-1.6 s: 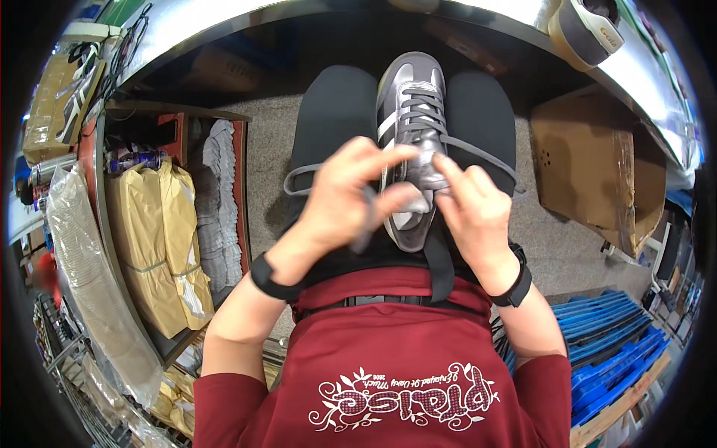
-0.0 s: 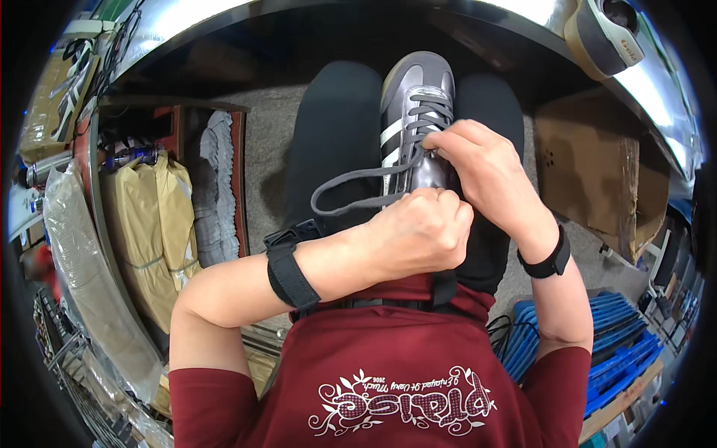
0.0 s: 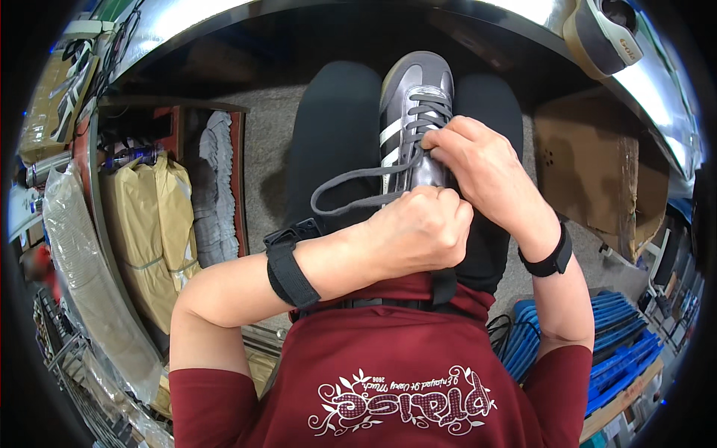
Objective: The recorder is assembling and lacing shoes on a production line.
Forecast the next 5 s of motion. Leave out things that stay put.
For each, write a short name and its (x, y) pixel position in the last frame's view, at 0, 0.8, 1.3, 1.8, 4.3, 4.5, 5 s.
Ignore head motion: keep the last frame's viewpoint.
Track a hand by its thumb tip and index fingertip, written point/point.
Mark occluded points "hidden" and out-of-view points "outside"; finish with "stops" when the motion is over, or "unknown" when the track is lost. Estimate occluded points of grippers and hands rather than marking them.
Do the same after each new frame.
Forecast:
silver-gray sneaker with white stripes: (417, 140) (418, 150) (418, 150) (425, 145) (426, 153) stops
gray shoelace: (412, 151) (425, 131) (427, 130) (434, 126) (440, 152) (437, 150) (429, 133)
left hand: (439, 228)/(436, 223) (402, 150)/(402, 146) (403, 133)/(403, 125) (420, 146)/(421, 140) (140, 171)/(148, 163) (169, 148)/(178, 135) (406, 163)/(406, 136)
right hand: (443, 159)/(438, 147) (448, 212)/(448, 137) (444, 207)/(454, 160) (441, 196)/(453, 164) (690, 270)/(690, 254) (655, 206)/(656, 194) (468, 136)/(476, 140)

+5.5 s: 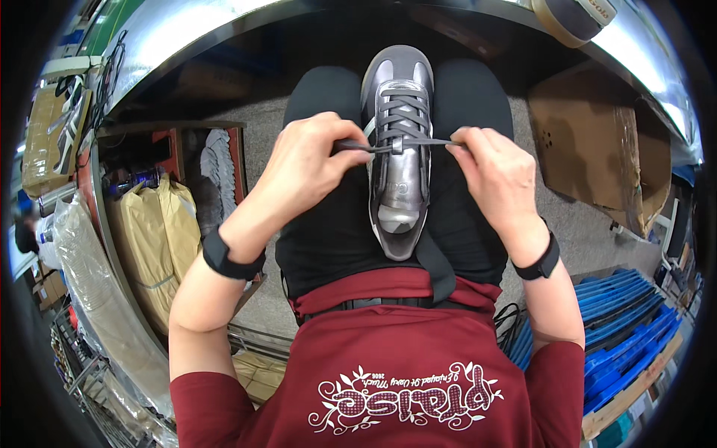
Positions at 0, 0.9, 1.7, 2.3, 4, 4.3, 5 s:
silver-gray sneaker with white stripes: (399, 150) (401, 135) (397, 151) (394, 141) (392, 129) (392, 129) (394, 142)
gray shoelace: (403, 137) (408, 124) (408, 135) (407, 135) (405, 129) (382, 159) (395, 136)
left hand: (361, 157)/(356, 143) (412, 171)/(413, 153) (376, 181)/(381, 160) (377, 155)/(375, 145) (463, 205)/(465, 185) (311, 175)/(343, 186) (392, 173)/(393, 158)
right hand: (462, 147)/(464, 136) (440, 161)/(440, 133) unknown

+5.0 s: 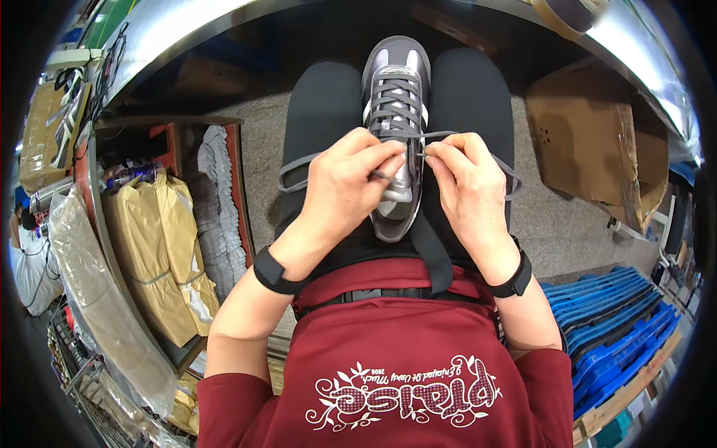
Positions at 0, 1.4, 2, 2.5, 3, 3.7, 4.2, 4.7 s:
silver-gray sneaker with white stripes: (397, 129) (395, 136) (389, 128) (394, 130) (383, 136) (383, 136) (390, 132) (390, 133)
gray shoelace: (398, 123) (399, 129) (402, 123) (405, 121) (399, 136) (394, 143) (399, 128) (390, 135)
left hand: (395, 160)/(396, 145) (387, 176)/(404, 157) (374, 150)/(373, 141) (365, 141)/(376, 116) (459, 238)/(475, 214) (325, 182)/(323, 159) (382, 163)/(384, 114) (396, 190)/(397, 166)

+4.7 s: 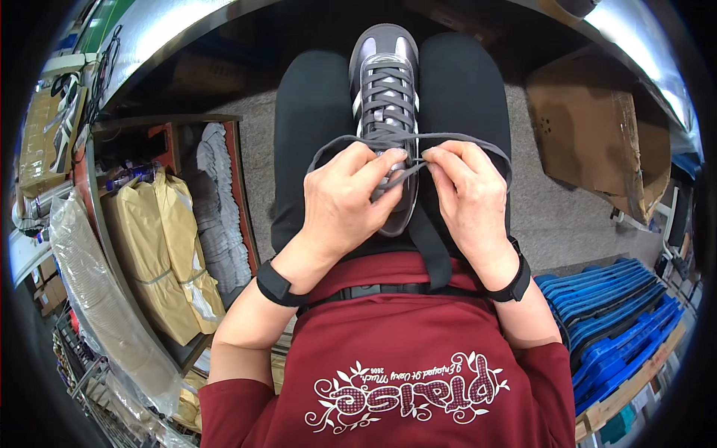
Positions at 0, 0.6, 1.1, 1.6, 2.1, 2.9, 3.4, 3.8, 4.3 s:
left hand: (395, 182)/(395, 156) (409, 170)/(410, 151) (411, 170)/(410, 153) (381, 231)/(382, 212) (141, 135)/(151, 105) (362, 154)/(358, 151) (374, 158)/(371, 144) (378, 170)/(376, 135) (373, 163)/(364, 127)
right hand: (436, 164)/(435, 153) (438, 158)/(436, 135) (428, 163)/(429, 143) (413, 205)/(402, 190) (449, 205)/(458, 180) (432, 184)/(428, 167) (405, 164)/(406, 153) (403, 157)/(401, 145) (392, 166)/(387, 143)

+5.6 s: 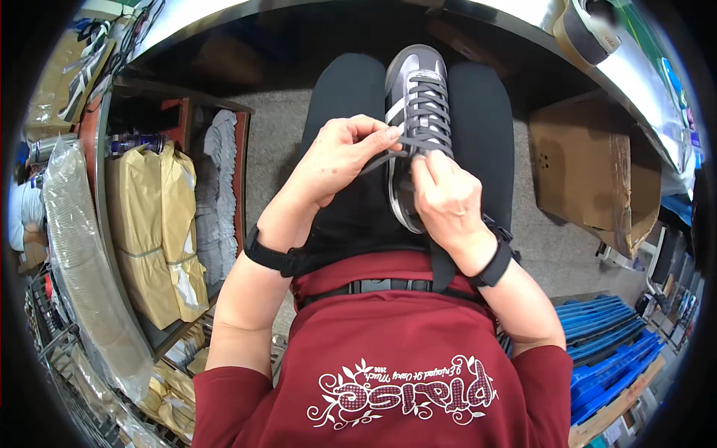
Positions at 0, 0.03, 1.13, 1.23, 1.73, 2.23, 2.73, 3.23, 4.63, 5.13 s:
silver-gray sneaker with white stripes: (419, 132) (419, 131) (418, 128) (418, 128) (418, 128) (415, 126) (414, 131) (417, 117) outside outside
gray shoelace: (427, 129) (428, 128) (415, 138) (414, 135) (415, 132) (415, 127) outside stops
left hand: (396, 135)/(395, 146) (396, 136)/(397, 146) (433, 221)/(418, 236) (384, 176)/(377, 172) (418, 236)/(417, 231) (408, 179)/(419, 158) (435, 214)/(435, 206) (417, 174)/(439, 157) (367, 52)/(371, 24) (368, 15)/outside
right hand: (424, 177)/(423, 174) (427, 180)/(426, 178) (439, 257)/(443, 257) (444, 210)/(453, 216) (430, 220)/(422, 178) (406, 231)/(403, 214) (390, 214)/(388, 194) (404, 218)/(415, 186) (553, 77)/(568, 39) (508, 337)/(492, 338)

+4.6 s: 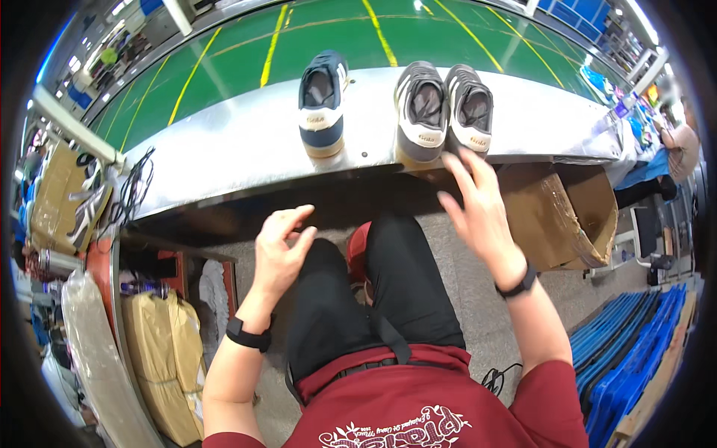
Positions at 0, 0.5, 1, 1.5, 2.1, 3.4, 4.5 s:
left hand: (312, 231)/(310, 208) (310, 186)/(298, 131) (293, 203)/(288, 158) (304, 195)/(297, 146) (370, 155)/(366, 137) (558, 381)/(552, 383) outside
right hand: (450, 195)/(451, 160) (506, 395)/(494, 401) (414, 387)/(410, 385) (389, 395)/(395, 396) (425, 447)/outside (435, 439)/(419, 431) (434, 426)/(434, 424)

